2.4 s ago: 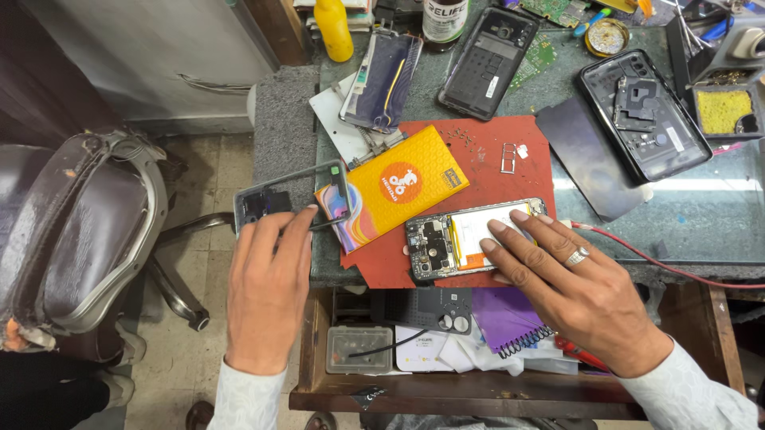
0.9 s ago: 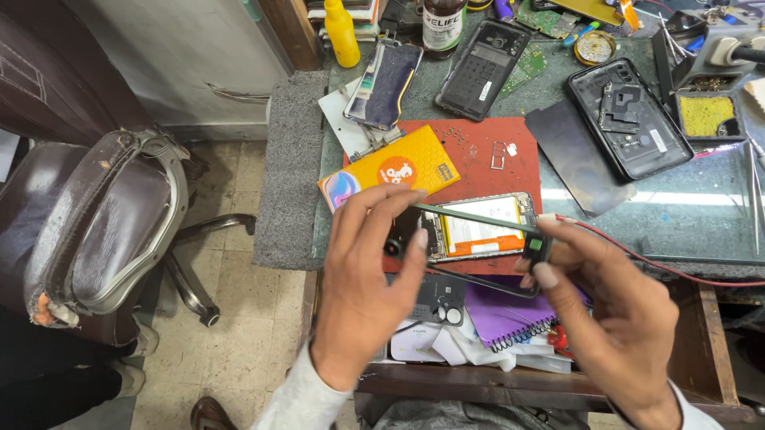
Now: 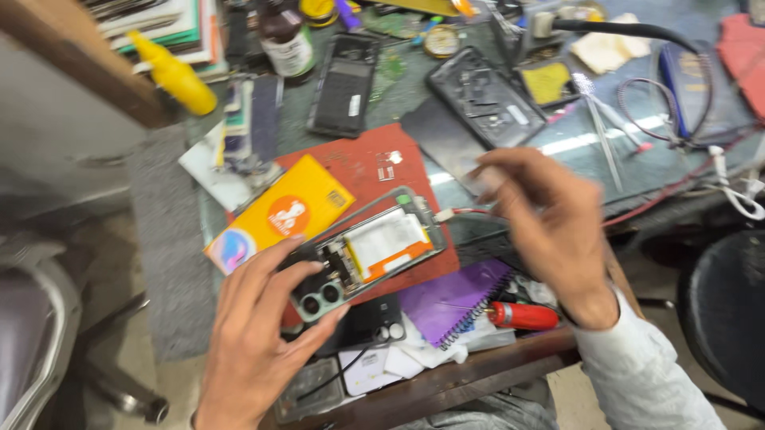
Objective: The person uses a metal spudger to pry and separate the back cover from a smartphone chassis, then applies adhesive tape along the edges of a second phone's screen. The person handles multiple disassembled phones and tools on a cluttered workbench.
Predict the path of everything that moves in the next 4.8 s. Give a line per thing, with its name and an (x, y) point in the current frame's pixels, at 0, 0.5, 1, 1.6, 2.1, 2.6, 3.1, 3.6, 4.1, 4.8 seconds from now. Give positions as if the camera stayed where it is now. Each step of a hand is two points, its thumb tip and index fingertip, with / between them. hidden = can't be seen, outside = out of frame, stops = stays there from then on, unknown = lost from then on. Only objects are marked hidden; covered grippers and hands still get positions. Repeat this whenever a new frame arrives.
pale green phone frame with camera rings: (365, 253) (353, 252) (344, 253) (334, 247) (338, 246) (338, 249) (344, 244) (348, 243) (354, 238) (367, 242)
metal tweezers: (604, 143) (604, 143) (425, 226) (364, 223) (372, 221) (373, 220) (373, 217) (374, 216) (407, 199) (379, 283)
left hand: (336, 312)/(311, 266) (330, 302)/(304, 262) (325, 305)/(298, 265) (330, 301)/(300, 260) (331, 301)/(302, 260) (339, 306)/(313, 261) (340, 303)/(322, 260) (344, 302)/(325, 261) (349, 297)/(330, 260) (349, 306)/(337, 258)
right hand: (492, 179)/(486, 159) (611, 173)/(624, 164) (434, 242)/(432, 228) (360, 246)/(360, 230) (367, 243)/(369, 226) (372, 240)/(372, 226) (371, 241)/(373, 225) (371, 240)/(374, 226) (407, 223)/(394, 219) (390, 285)/(375, 266)

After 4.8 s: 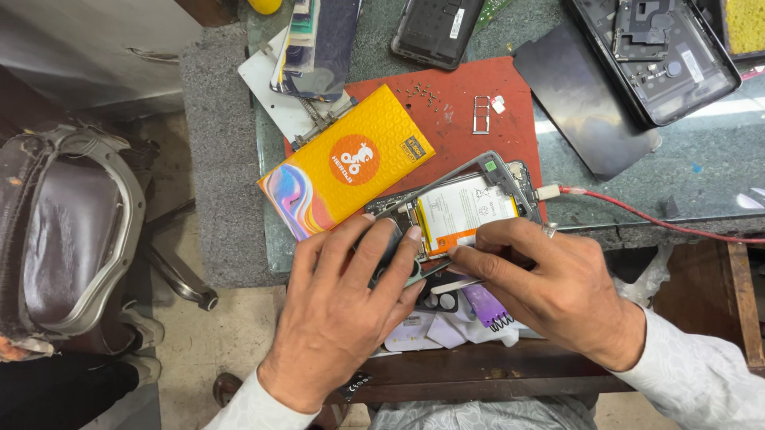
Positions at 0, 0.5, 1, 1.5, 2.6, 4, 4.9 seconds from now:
pale green phone frame with camera rings: (452, 219) (458, 221) (448, 219) (443, 217) (442, 215) (451, 223) (444, 234)
metal tweezers: (466, 283) (470, 285) (489, 255) (514, 222) (502, 217) (570, 226) (482, 276)
left hand: (416, 290)/(412, 233) (425, 295)/(414, 235) (420, 291)/(408, 230) (418, 291)/(404, 231) (418, 291)/(402, 234) (422, 289)/(415, 241) (401, 299)/(396, 214)
right hand: (469, 275)/(457, 252) (489, 272)/(465, 250) (501, 259)/(489, 239) (505, 220)/(499, 217) (494, 213)/(489, 214) (583, 202)/(546, 229) (469, 306)/(447, 240)

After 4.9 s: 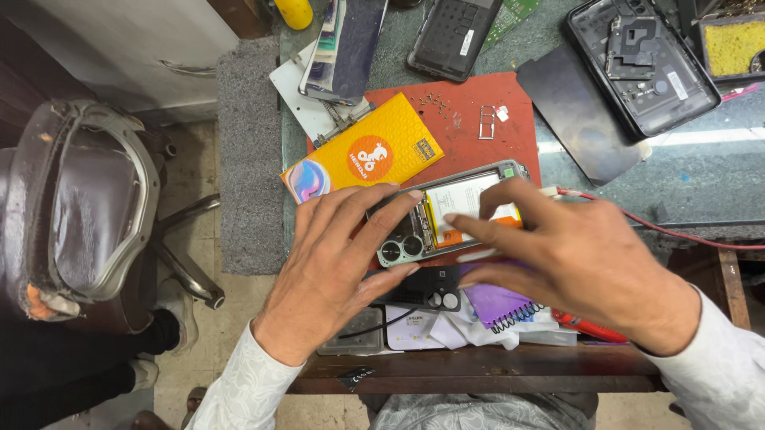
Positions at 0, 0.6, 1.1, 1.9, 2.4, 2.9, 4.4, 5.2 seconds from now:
metal tweezers: (484, 253) (450, 265) hidden hidden hidden hidden (479, 205) (478, 204)
left hand: (410, 275)/(410, 193) (390, 277)/(385, 187) (401, 277)/(386, 184) (423, 279)/(415, 249) (409, 267)/(416, 246) (409, 269)/(406, 198) (394, 271)/(371, 190) (350, 222)/(358, 184)
right hand: (472, 282)/(454, 220) (451, 289)/(422, 231) (475, 261)/(460, 172) (479, 258)/(458, 174) (476, 260)/(464, 178) (477, 243)/(469, 173) (477, 254)/(456, 166) (485, 252)/(461, 169)

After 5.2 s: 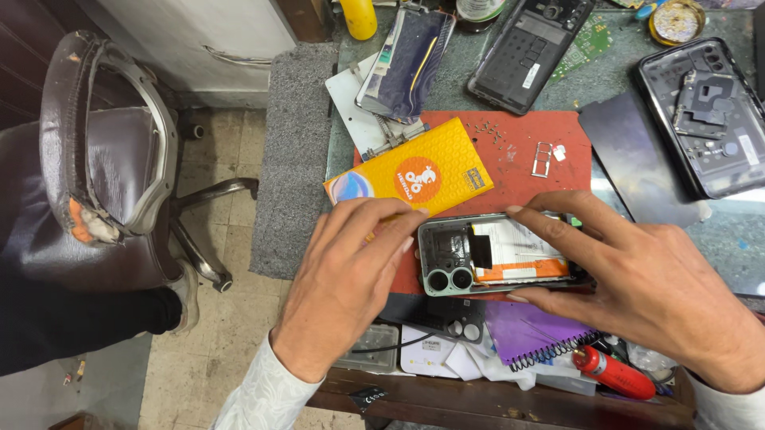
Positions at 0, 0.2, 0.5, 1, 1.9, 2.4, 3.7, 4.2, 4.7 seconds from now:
pale green phone frame with camera rings: (502, 253) (504, 244) (501, 242) (493, 234) (496, 237) (494, 240) (487, 254) (491, 263) (496, 264)
opened smartphone with white battery: (504, 253) (506, 244) (503, 242) (495, 233) (498, 237) (497, 240) (487, 256) (491, 266) (496, 267)
metal tweezers: (534, 247) (532, 237) (527, 231) (526, 233) (524, 236) (528, 239) (460, 248) (455, 250) (483, 241)
left hand: (403, 249)/(417, 212) (393, 238)/(409, 199) (406, 229)/(410, 186) (436, 279)/(424, 201) (433, 272)/(429, 199) (441, 280)/(434, 207) (415, 296)/(413, 224) (422, 311)/(402, 237) (394, 292)/(401, 252)
right hand: (534, 297)/(521, 210) (524, 290)/(520, 198) (520, 289)/(518, 200) (525, 287)/(513, 197) (514, 287)/(510, 202) (501, 285)/(511, 197) (450, 298)/(447, 217) (453, 310)/(440, 218) (462, 310)/(458, 211)

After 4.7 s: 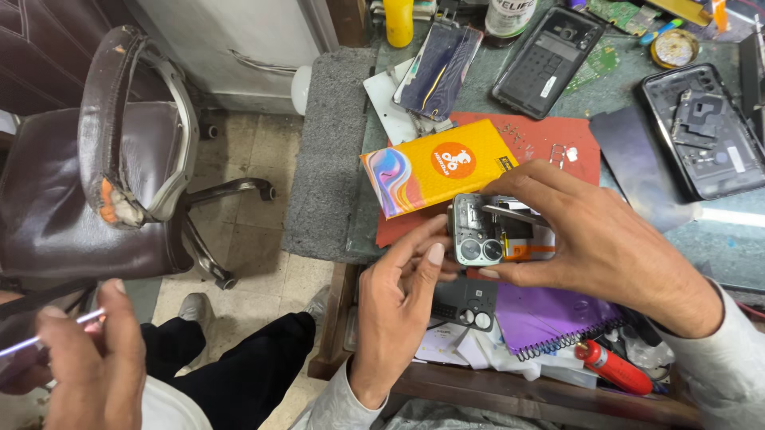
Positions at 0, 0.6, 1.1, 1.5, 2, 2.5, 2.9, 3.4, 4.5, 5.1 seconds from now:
metal tweezers: (514, 214) (508, 189) (465, 170) (468, 194) (472, 196) (472, 195) (483, 177) (701, 42) (460, 166) (467, 161)
yellow-orange flat box: (440, 166) (440, 166) (436, 174) (436, 172) (434, 174) (434, 177) (438, 163) (626, 36) (635, 30) (635, 30)
left hand: (437, 251)/(441, 221) (457, 257)/(468, 273) (454, 258)/(466, 274) (452, 256)/(466, 272) (453, 257)/(466, 275) (453, 259)/(467, 275) (452, 260)/(466, 276) (451, 257)/(468, 277) (455, 263)/(475, 271) (489, 270)/(500, 275)
right hand: (494, 273)/(492, 188) (494, 201)/(479, 170) (487, 197)/(443, 157) (485, 194)/(468, 167) (488, 193)/(477, 174) (493, 190)/(482, 177) (497, 171)/(486, 157) (646, 79)/(649, 60) (444, 208)/(454, 213) (455, 205)/(464, 209)

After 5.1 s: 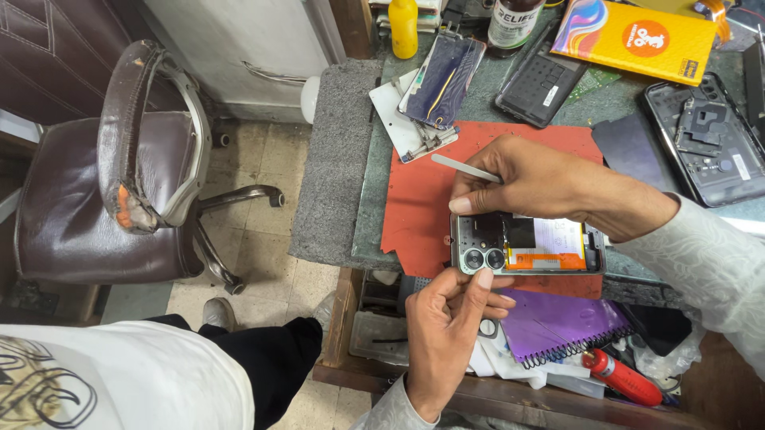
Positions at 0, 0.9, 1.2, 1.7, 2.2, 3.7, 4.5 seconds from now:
pale green phone frame with camera rings: (527, 241) (530, 240) (529, 242) (541, 249) (549, 242) (503, 244) (509, 246)
opened smartphone with white battery: (530, 241) (533, 240) (532, 242) (543, 249) (550, 238) (513, 238) (520, 233)
metal tweezers: (469, 168) (534, 176) (571, 217) (589, 222) (623, 301) (605, 277) (602, 257)
left hand: (489, 275)/(501, 280) (501, 270)/(512, 280) (494, 280)/(511, 284) (459, 283)/(445, 256) (528, 280)/(440, 213) (536, 229)/(447, 124) (546, 239)/(470, 121)
right hand: (457, 211)/(466, 215) (520, 233)/(510, 177) (564, 276)/(558, 188) (571, 266)/(580, 194) (603, 271)/(617, 250) (556, 322)/(564, 231) (550, 294)/(527, 237)

